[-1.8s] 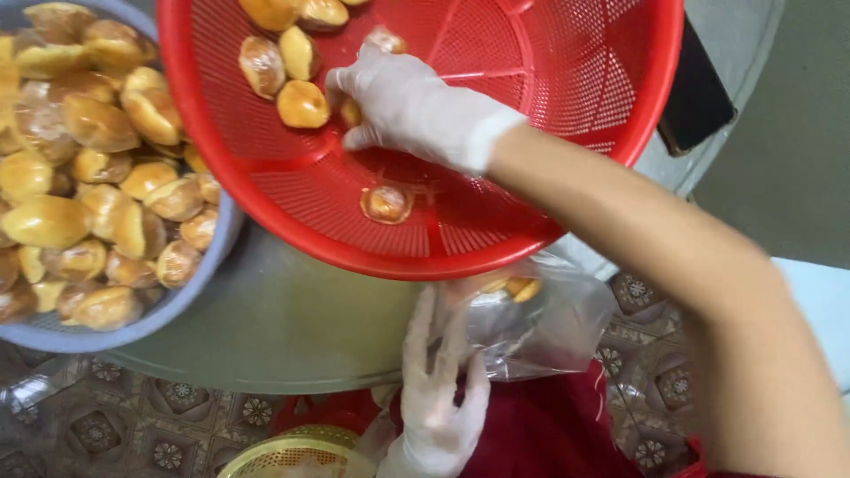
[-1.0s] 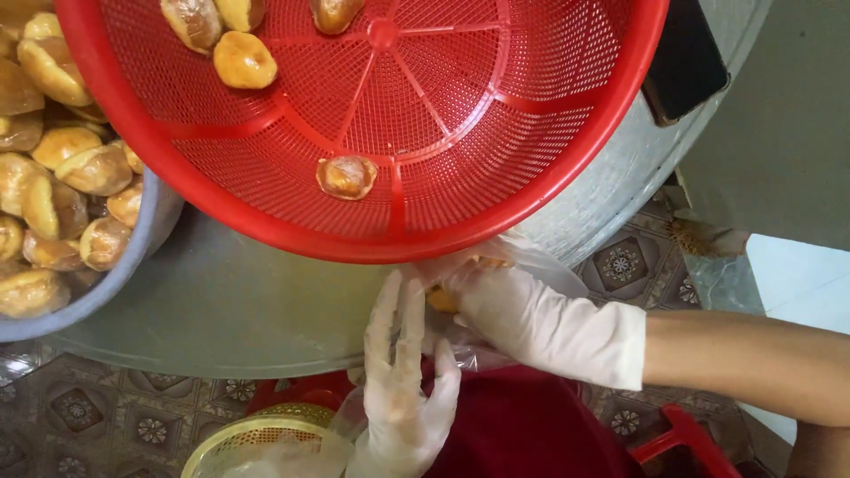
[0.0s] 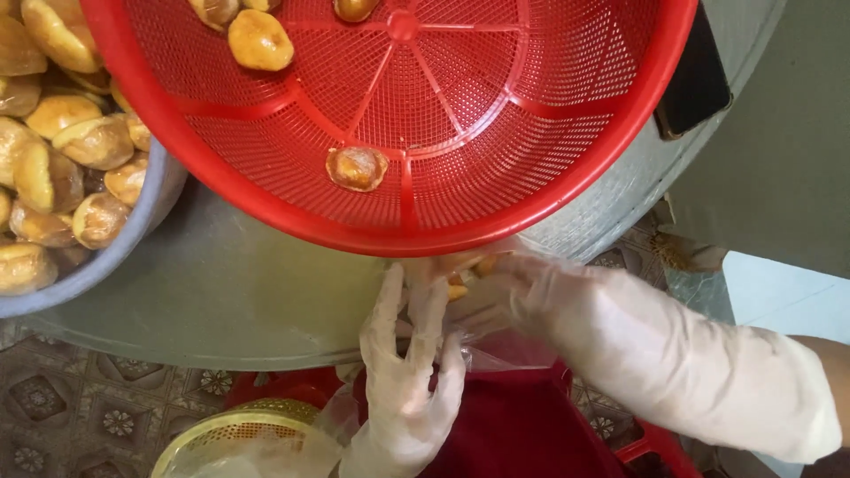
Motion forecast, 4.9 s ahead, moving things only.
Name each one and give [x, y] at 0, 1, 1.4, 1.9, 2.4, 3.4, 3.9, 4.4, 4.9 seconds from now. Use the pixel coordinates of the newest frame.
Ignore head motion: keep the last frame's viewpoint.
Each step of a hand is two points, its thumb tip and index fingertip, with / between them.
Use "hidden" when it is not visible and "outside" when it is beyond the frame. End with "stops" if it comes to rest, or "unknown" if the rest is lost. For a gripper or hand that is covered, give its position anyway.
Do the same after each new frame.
clear plastic bag of pastries: [481, 303] [476, 300] [475, 300] [482, 299] [482, 291] [484, 285] [445, 299] [440, 302] [441, 327]
left hand: [449, 333]/[438, 289] [450, 335]/[445, 294] [449, 334]/[456, 311] [513, 386]/[471, 299] [452, 300]/[463, 289] [423, 267]/[408, 259] [336, 311]/[361, 272] [372, 306]/[377, 254] [377, 351]/[376, 304]
right hand: [501, 325]/[472, 316] [503, 281]/[504, 274] [487, 274]/[450, 249] [501, 267]/[508, 271] [525, 216]/[533, 200] [563, 286]/[563, 297] [522, 317]/[522, 339] [464, 390]/[471, 383] [497, 305]/[446, 314]

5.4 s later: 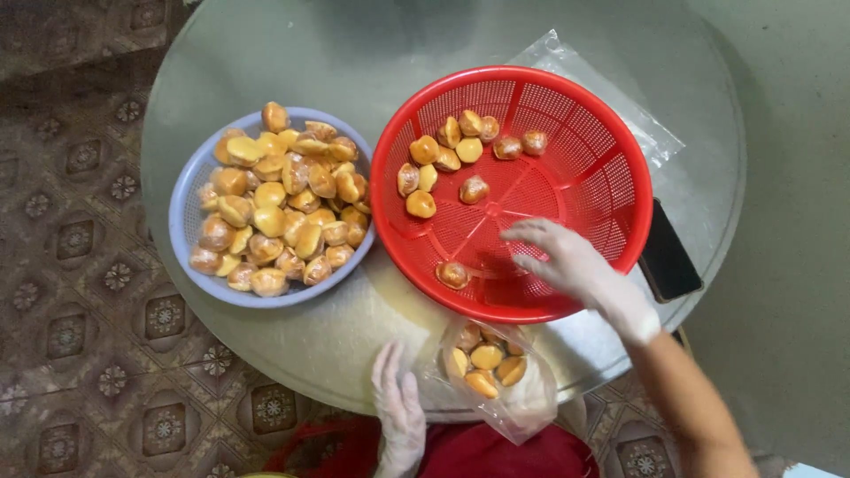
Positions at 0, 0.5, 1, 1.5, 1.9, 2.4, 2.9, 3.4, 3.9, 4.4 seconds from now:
golden wrapped pastry: [452, 275] [449, 273] [453, 249] [452, 182] [471, 175] [473, 175] [471, 183] [477, 195] [472, 202] [470, 198]
left hand: [407, 377]/[397, 345] [420, 362]/[415, 338] [424, 358]/[420, 334] [424, 356]/[420, 333] stops
right hand: [516, 261]/[500, 239] [426, 259]/[432, 262] [446, 243]/[438, 238] [462, 167]/[445, 155] [482, 136]/[458, 148] [488, 133]/[461, 145] [472, 160]/[454, 157] [460, 176]/[462, 178] [455, 186]/[452, 182] [457, 184]/[449, 171]

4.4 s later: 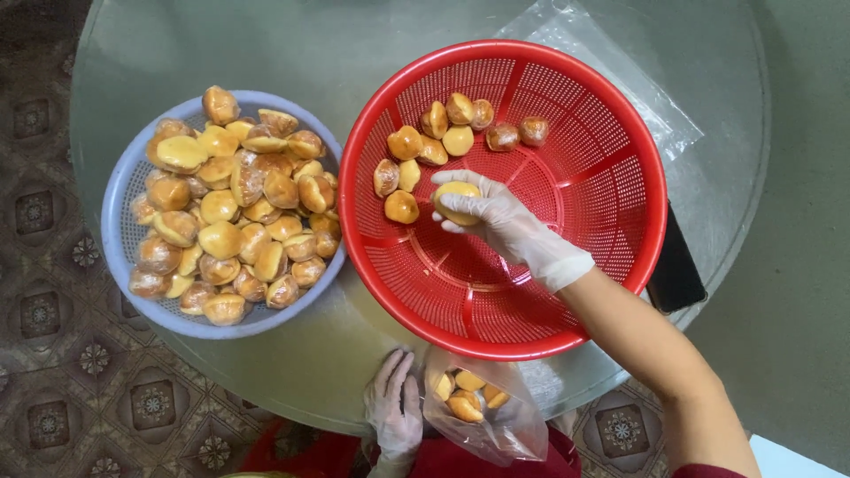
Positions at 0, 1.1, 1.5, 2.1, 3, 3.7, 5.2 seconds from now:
clear plastic bag of pastries: [479, 401] [479, 401] [479, 401] [479, 401] [474, 401] [459, 409] [461, 409]
golden wrapped pastry: [460, 203] [458, 212] [458, 214] [515, 287] hidden hidden hidden
left hand: [412, 377]/[409, 357] [411, 378]/[410, 358] [412, 378]/[409, 358] [433, 430]/[446, 406] [438, 438]/[458, 374] [416, 459]/[445, 392] [442, 273]/[456, 244]
right hand: [444, 200]/[436, 180] [438, 206]/[435, 195] [439, 207]/[435, 196] [509, 290]/[490, 269] [467, 368]/[456, 374] [488, 370]/[476, 351] [510, 416]/[488, 385]

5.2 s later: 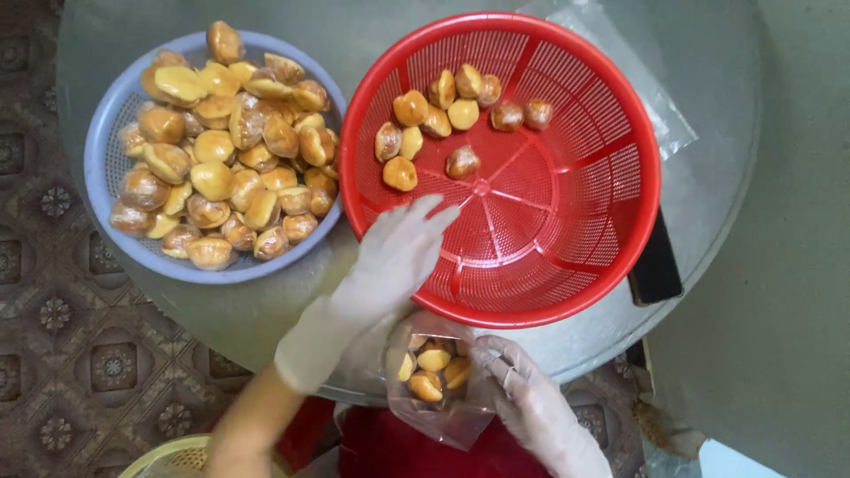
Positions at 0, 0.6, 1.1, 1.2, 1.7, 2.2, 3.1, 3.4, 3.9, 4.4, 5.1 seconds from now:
clear plastic bag of pastries: [441, 376] [441, 375] [440, 373] [441, 375] [434, 367] [447, 368] [443, 362] [438, 358] stops
golden wrapped pastry: [462, 162] [465, 157] [478, 183] [468, 212] [452, 448] [432, 360] hidden hidden hidden hidden hidden
left hand: [437, 237]/[454, 211] [479, 166]/[471, 151] [481, 205]/[498, 170] [475, 237]/[486, 190] [438, 474]/[467, 424] [438, 381]/[435, 330] [475, 356]/[464, 315] [446, 314]/[477, 315] [465, 345]/[466, 334] [471, 352]/[472, 335] [469, 404]/[467, 373]
right hand: [490, 382]/[471, 350] [489, 389]/[468, 353] [479, 376]/[466, 348] [479, 376]/[465, 344] [469, 391]/[462, 350] [481, 381]/[475, 340] [482, 382]/[477, 339] [481, 378]/[476, 333] [479, 388]/[473, 344] stops

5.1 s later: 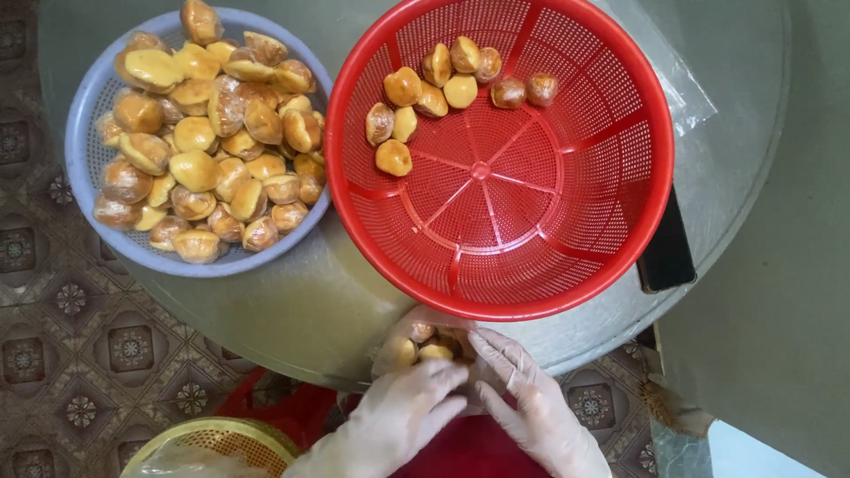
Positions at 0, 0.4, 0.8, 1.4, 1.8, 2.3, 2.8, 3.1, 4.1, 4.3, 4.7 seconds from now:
golden wrapped pastry: [393, 158] [393, 158] [393, 158] [393, 158] [393, 158] [393, 158] [393, 158] [393, 158] [434, 226] [445, 243] hidden
left hand: [464, 400]/[463, 367] [425, 372]/[416, 346] [400, 379]/[404, 343] [396, 362]/[395, 326] [378, 379]/[410, 337] [365, 264]/[381, 242] [369, 173]/[384, 162] [362, 144]/[377, 116] [403, 174]/[416, 170] [440, 254]/[449, 249] [429, 319]/[437, 313]

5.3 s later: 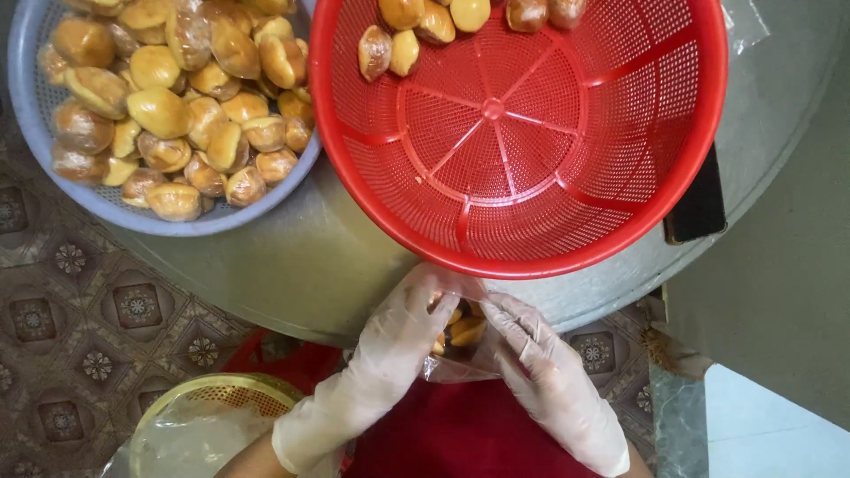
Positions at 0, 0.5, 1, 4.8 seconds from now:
left hand: [425, 302]/[450, 281] [431, 311]/[443, 290] [438, 296]/[444, 288] [393, 344]/[411, 289]
right hand: [495, 347]/[486, 307] [494, 348]/[483, 309] [493, 351]/[481, 313] [420, 308]/[424, 293]

